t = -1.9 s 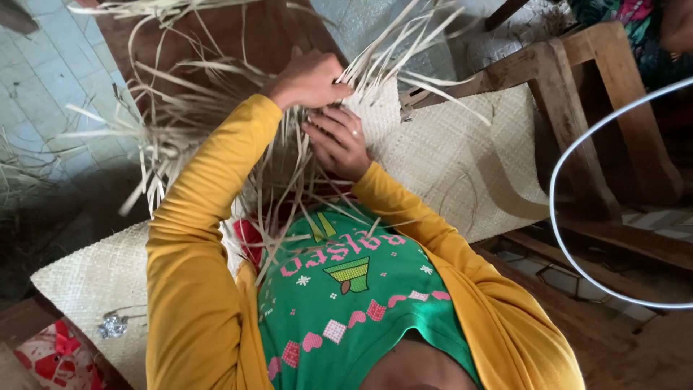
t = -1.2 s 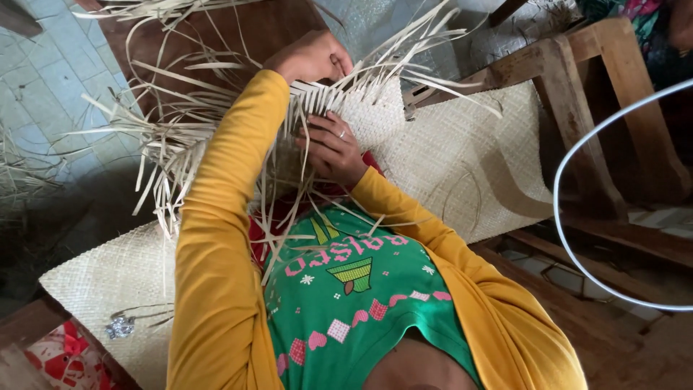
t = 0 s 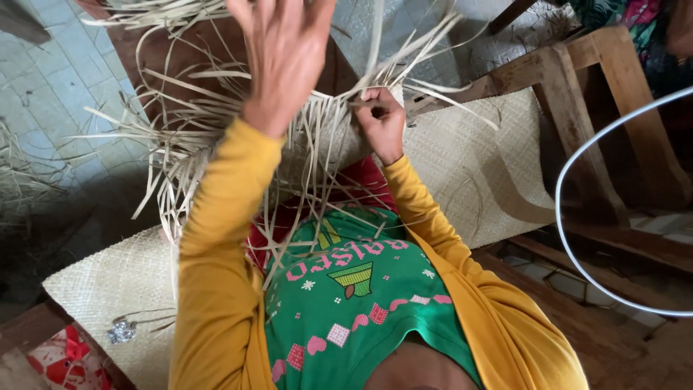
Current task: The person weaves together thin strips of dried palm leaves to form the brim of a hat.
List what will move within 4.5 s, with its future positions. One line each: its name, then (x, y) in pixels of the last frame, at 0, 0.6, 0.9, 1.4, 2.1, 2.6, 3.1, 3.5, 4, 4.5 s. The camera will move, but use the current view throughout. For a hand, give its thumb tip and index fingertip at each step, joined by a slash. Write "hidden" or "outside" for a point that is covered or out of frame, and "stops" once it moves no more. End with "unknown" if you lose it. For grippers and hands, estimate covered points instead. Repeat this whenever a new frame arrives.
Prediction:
right hand: (356, 101)/(362, 98) (346, 113)/(344, 108) (345, 101)/(347, 104) (343, 98)/(342, 92) (337, 97)/(336, 88) (341, 83)/(337, 75) (340, 76)/(341, 73) (338, 81)/(340, 77) (332, 109)/(326, 102) (355, 96)/(346, 93)

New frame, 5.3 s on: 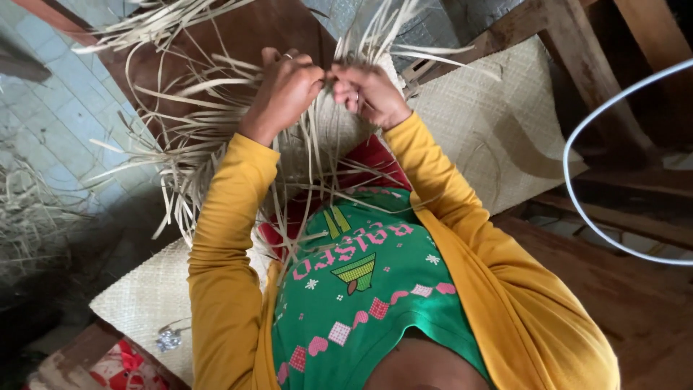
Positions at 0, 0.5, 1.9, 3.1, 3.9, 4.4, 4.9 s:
left hand: (316, 81)/(310, 95) (324, 73)/(327, 84) (328, 72)/(327, 83) (333, 76)/(319, 94) (329, 86)/(320, 92) (332, 81)/(317, 90) (340, 74)/(324, 85)
right hand: (335, 68)/(330, 74) (334, 75)/(334, 70) (333, 81)/(333, 80) (326, 102)/(328, 101) (360, 53)/(352, 55) (340, 68)/(345, 74) (336, 107)/(337, 105)

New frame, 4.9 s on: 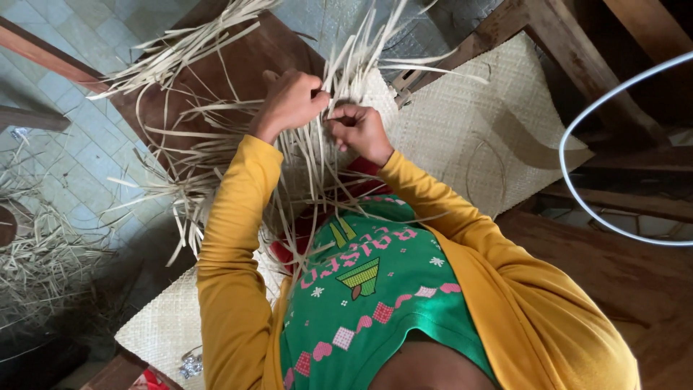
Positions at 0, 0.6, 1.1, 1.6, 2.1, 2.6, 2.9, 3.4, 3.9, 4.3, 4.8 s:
left hand: (327, 92)/(313, 104) (330, 93)/(313, 107) (327, 105)/(316, 113) (327, 96)/(310, 109) (326, 96)/(310, 107) (328, 97)/(318, 104) (327, 95)/(313, 105) (325, 92)/(310, 105) (327, 93)/(315, 102) (331, 94)/(311, 102) (323, 71)/(326, 77)
right hand: (327, 123)/(328, 121) (328, 112)/(330, 115) (337, 94)/(332, 99) (353, 71)/(340, 63) (338, 96)/(334, 90) (343, 90)/(336, 89) (332, 86)/(337, 90) (327, 117)/(326, 110) (333, 121)/(329, 120) (339, 98)/(333, 94) (328, 107)/(337, 111)

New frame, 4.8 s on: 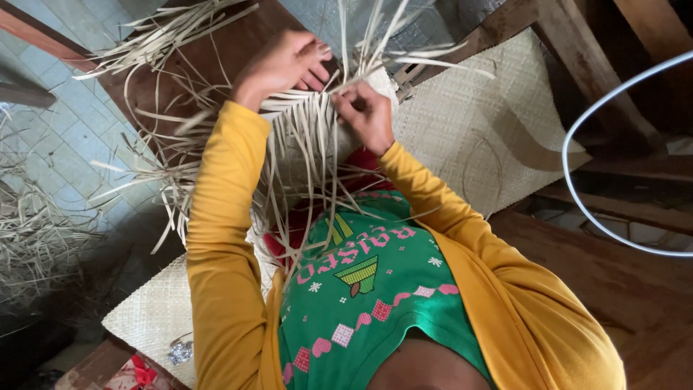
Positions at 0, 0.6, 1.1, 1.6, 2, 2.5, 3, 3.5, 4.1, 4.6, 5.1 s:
left hand: (329, 59)/(332, 66) (332, 85)/(334, 87) (312, 43)/(306, 28) (332, 93)/(331, 78) (331, 79)/(324, 83) (180, 40)/(176, 25) (321, 87)/(318, 81) (313, 90)/(313, 104) (300, 98)/(300, 90) (307, 86)/(304, 88) (299, 88)/(302, 94)
right hand: (333, 98)/(342, 102) (341, 106)/(342, 106) (325, 86)/(349, 90) (325, 91)/(335, 83) (333, 99)/(336, 92) (323, 88)/(324, 80) (331, 85)/(334, 86) (328, 81)/(330, 81) (323, 92)/(321, 88) (321, 85)/(317, 90) (311, 81)/(315, 86)

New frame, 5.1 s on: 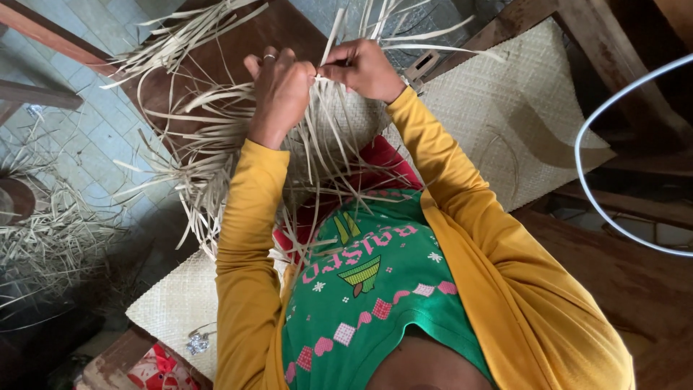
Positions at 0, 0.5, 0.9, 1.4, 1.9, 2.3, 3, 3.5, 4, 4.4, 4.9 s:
left hand: (307, 81)/(310, 86) (308, 79)/(312, 90) (309, 81)/(316, 89) (314, 77)/(311, 93) (311, 76)/(310, 93) (323, 78)/(317, 100) (321, 82)/(316, 95) (319, 81)/(318, 92) (328, 81)/(318, 92) (325, 78)/(302, 89) (323, 94)/(310, 96)
right hand: (318, 73)/(321, 77) (316, 72)/(319, 69) (317, 96)/(315, 87) (335, 84)/(327, 80) (327, 92)/(324, 91) (327, 98)/(326, 100) (346, 72)/(334, 73) (331, 87)/(330, 87) (340, 91)/(344, 99) (327, 96)/(325, 104) (341, 68)/(341, 75)

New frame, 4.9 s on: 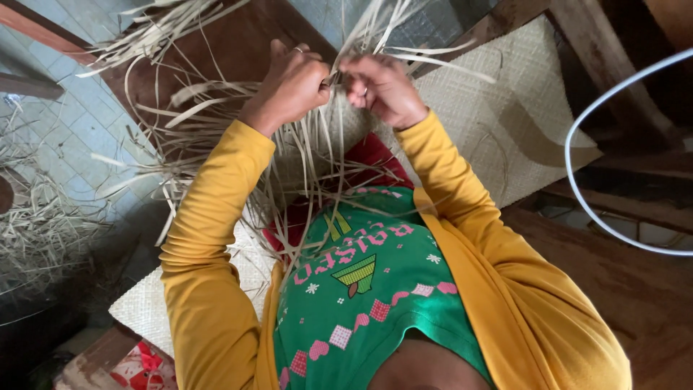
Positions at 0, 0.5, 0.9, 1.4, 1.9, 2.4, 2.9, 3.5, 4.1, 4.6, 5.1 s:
left hand: (326, 90)/(312, 91) (328, 83)/(308, 88) (329, 79)/(312, 91) (336, 76)/(314, 89) (329, 86)/(315, 92) (331, 82)/(323, 91) (326, 79)/(311, 88) (333, 70)/(315, 81) (335, 78)/(316, 83) (337, 57)/(313, 70) (321, 13)/(323, 17)
right hand: (346, 64)/(346, 71) (336, 73)/(341, 77) (333, 104)/(330, 94) (333, 103)/(335, 112) (391, 34)/(364, 49) (348, 74)/(343, 82) (333, 101)/(333, 94) (335, 101)/(334, 99) (334, 104)/(332, 99) (343, 90)/(345, 85) (340, 96)/(336, 92)

